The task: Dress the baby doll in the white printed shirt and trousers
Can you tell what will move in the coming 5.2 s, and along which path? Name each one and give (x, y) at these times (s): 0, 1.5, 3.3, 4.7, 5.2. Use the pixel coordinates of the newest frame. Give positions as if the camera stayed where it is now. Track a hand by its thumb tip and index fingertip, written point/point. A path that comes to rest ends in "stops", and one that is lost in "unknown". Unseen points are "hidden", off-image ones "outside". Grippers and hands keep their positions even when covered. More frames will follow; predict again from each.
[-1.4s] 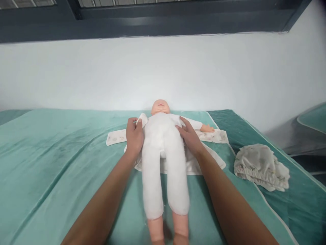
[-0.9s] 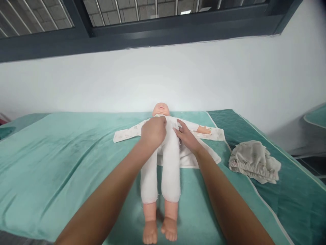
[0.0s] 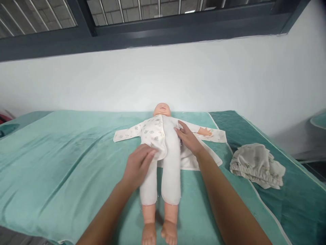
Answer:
baby doll: (163, 151) (161, 153) (157, 148) (156, 151) (159, 153)
white printed shirt: (160, 140) (160, 141) (176, 145) (183, 139) (172, 137)
left hand: (149, 151)/(154, 151) (115, 142)/(118, 132) (189, 125)/(194, 124) (182, 129)/(184, 122) (176, 114)/(179, 114)
right hand: (175, 128)/(177, 121) (164, 118)/(160, 114) (210, 120)/(205, 121) (192, 112)/(184, 116) (182, 128)/(175, 113)

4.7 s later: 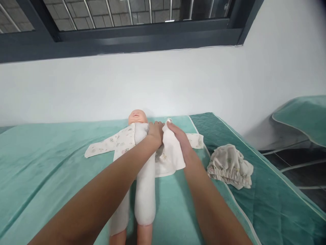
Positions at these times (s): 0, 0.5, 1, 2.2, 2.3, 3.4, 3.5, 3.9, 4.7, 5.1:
baby doll: (138, 163) (137, 167) (137, 167) (137, 167) (137, 167) (143, 165) (143, 163) (144, 162) stops
white printed shirt: (160, 150) (147, 149) (141, 150) (139, 148) (138, 148) (142, 147) (142, 145) stops
left hand: (163, 137)/(165, 129) (152, 124)/(155, 124) (145, 122)/(143, 123) (131, 128)/(130, 129) (125, 133)/(126, 135) (125, 144)/(124, 140) (126, 143)/(125, 138) (119, 142)/(119, 137) (122, 146)/(124, 145) (122, 149)/(122, 152)
right hand: (166, 122)/(161, 124) (153, 141)/(148, 124) (143, 150)/(137, 145) (146, 166)/(149, 160) (152, 168)/(153, 163) (157, 140)/(160, 140) (158, 139)/(160, 139) (165, 136)/(167, 136) (179, 137)/(181, 131) (176, 148)/(177, 139)

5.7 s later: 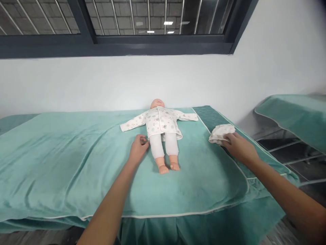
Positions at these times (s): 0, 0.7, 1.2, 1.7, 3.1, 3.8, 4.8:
white printed trousers: (222, 134) (173, 129) (181, 143) (172, 136) (165, 157) (168, 152) (165, 166)
left hand: (149, 142)/(146, 138) (155, 127)/(151, 113) (180, 118)/(175, 107) (176, 80)/(163, 89) (184, 140)/(187, 131) (177, 144)/(183, 128) (172, 150)/(172, 149)
right hand: (223, 141)/(224, 141) (178, 108)/(179, 111) (176, 96)/(175, 100) (186, 62)/(211, 83) (185, 97)/(173, 105) (184, 108)/(169, 114) (176, 155)/(169, 152)

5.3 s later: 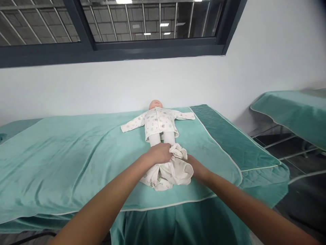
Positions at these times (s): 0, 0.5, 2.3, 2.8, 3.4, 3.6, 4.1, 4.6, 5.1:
baby doll: (161, 133) (161, 133) hidden (159, 122) stops
white printed trousers: (168, 170) (167, 171) (167, 135) (161, 136) (159, 135) (159, 136) (159, 137) (160, 136) (162, 133)
left hand: (173, 155)/(171, 154) (176, 161)/(181, 157) (168, 121)/(167, 116) (157, 120)/(156, 121) (159, 121)/(158, 122) (160, 123)/(158, 123) (160, 121)/(160, 121) (159, 119)/(161, 120) (159, 122)/(163, 121)

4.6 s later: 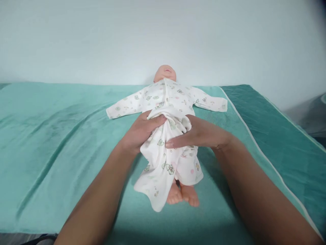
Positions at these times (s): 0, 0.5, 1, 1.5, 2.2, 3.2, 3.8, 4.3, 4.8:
white printed trousers: (168, 153) (174, 149) (171, 145) (175, 142) (175, 141) (172, 163) (181, 186) (172, 181) (171, 177)
left hand: (171, 115)/(173, 112) (173, 124)/(179, 117) (169, 112)/(178, 115) (169, 112)/(178, 108) (168, 110)/(179, 107) (173, 173)/(178, 155) outside/(181, 227) (162, 219)/(157, 212) (159, 204)/(156, 201)
right hand: (170, 147)/(159, 131) (173, 126)/(164, 119) (175, 117)/(165, 109) (174, 110)/(163, 110) (173, 134)/(161, 116) (171, 159)/(166, 150) (180, 170)/(177, 167) (176, 174)/(181, 167) (174, 172)/(181, 164)

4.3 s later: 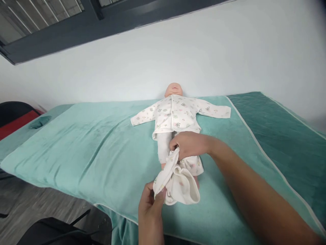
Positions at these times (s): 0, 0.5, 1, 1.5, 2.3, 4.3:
white printed trousers: (179, 177) (178, 173) (174, 165) (172, 152) (174, 152) (178, 157)
left hand: (164, 186)/(162, 187) (162, 175)/(162, 178) (156, 155)/(156, 158) (154, 137)/(154, 138) (145, 127)/(151, 135) unknown
right hand: (176, 160)/(181, 156) (174, 158)/(180, 153) (171, 156)/(172, 151) (169, 147)/(171, 146) (171, 125)/(177, 132) (235, 130)/(235, 124)

